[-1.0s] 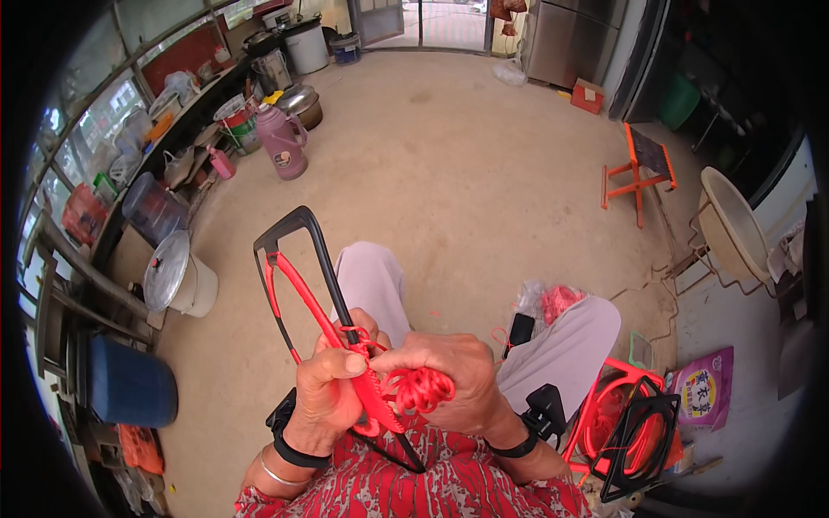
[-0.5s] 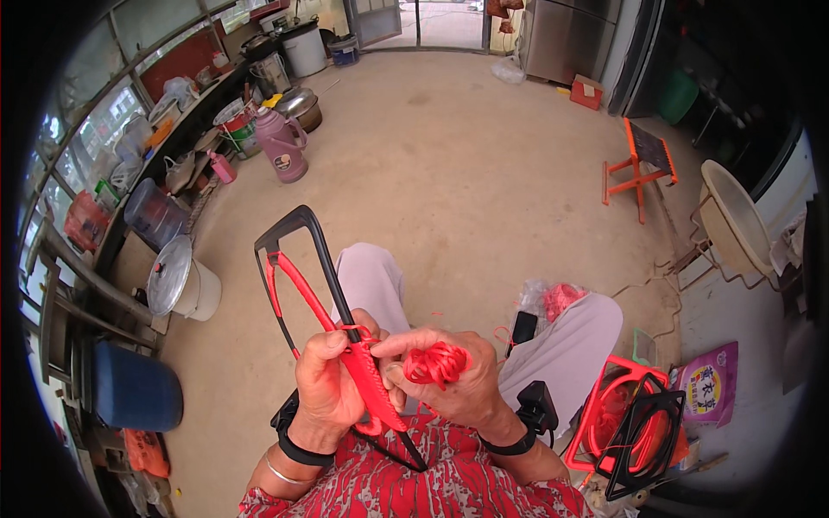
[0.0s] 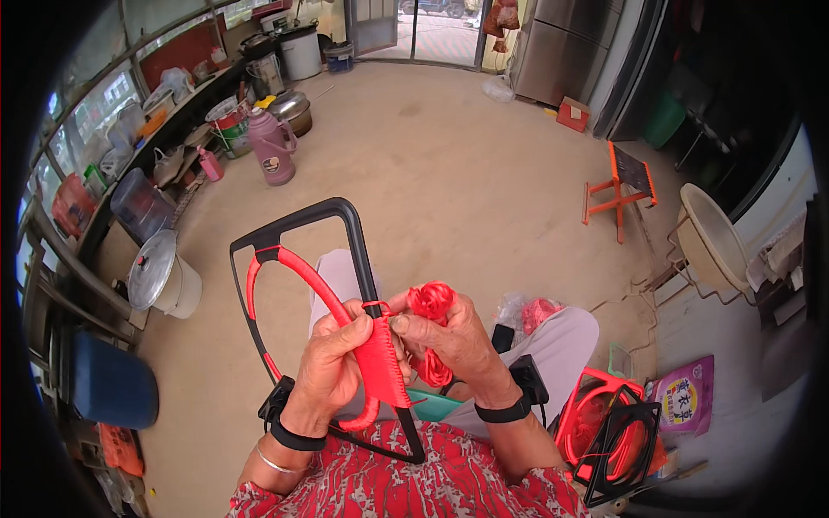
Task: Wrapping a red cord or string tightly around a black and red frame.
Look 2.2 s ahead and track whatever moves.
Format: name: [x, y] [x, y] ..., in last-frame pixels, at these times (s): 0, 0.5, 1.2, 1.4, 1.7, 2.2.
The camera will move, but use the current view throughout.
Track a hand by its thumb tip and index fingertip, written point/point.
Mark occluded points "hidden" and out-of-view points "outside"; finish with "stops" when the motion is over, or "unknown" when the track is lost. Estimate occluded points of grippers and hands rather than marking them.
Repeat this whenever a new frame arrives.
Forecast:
black and red frame: [321, 329] [302, 338] [299, 342] stops
bundle of red cord: [433, 329] [443, 319] [446, 326] [443, 324] [446, 331] [441, 314]
right hand: [399, 319]/[387, 308] [413, 308]/[414, 309] [419, 318]/[423, 319] [418, 316]/[422, 319] [422, 322]/[424, 323] [417, 308]/[420, 308]

